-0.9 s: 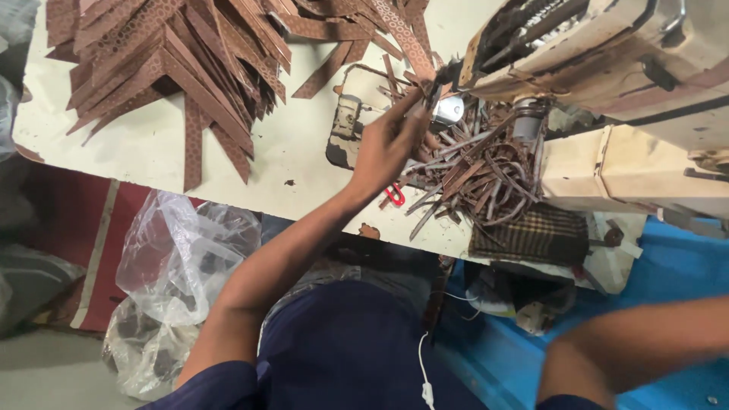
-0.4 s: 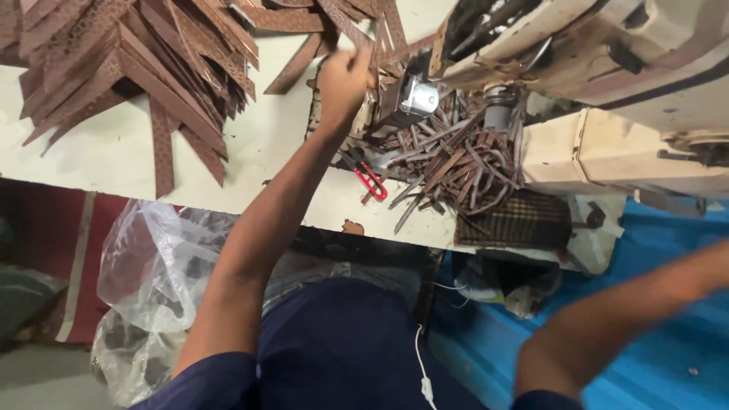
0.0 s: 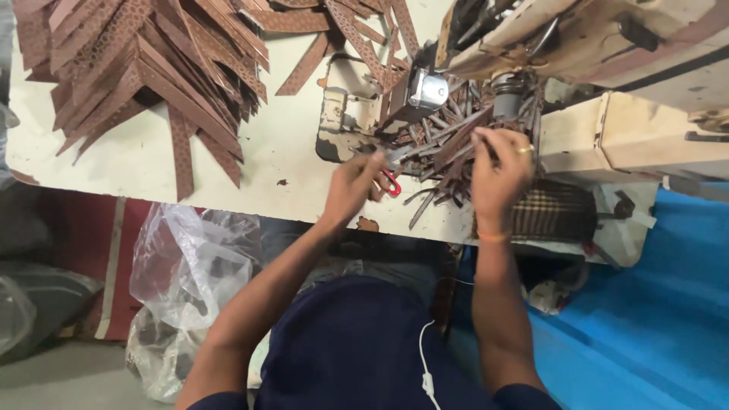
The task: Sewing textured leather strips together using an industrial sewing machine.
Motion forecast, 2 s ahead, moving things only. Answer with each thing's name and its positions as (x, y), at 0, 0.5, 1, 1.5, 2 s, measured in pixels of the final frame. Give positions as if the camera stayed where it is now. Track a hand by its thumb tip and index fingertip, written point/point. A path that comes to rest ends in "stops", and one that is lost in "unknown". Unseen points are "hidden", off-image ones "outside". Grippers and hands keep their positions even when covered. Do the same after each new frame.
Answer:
red thread snips: (388, 182) (388, 182) (372, 174) (397, 178) (346, 218)
left hand: (374, 151)/(384, 163) (361, 187)/(365, 172) (329, 193)/(326, 185) (315, 206)/(314, 191) (317, 232)/(325, 214)
right hand: (468, 142)/(474, 134) (387, 214)/(382, 199) (376, 182)/(388, 170) (400, 183)/(406, 184) (354, 218)/(358, 214)

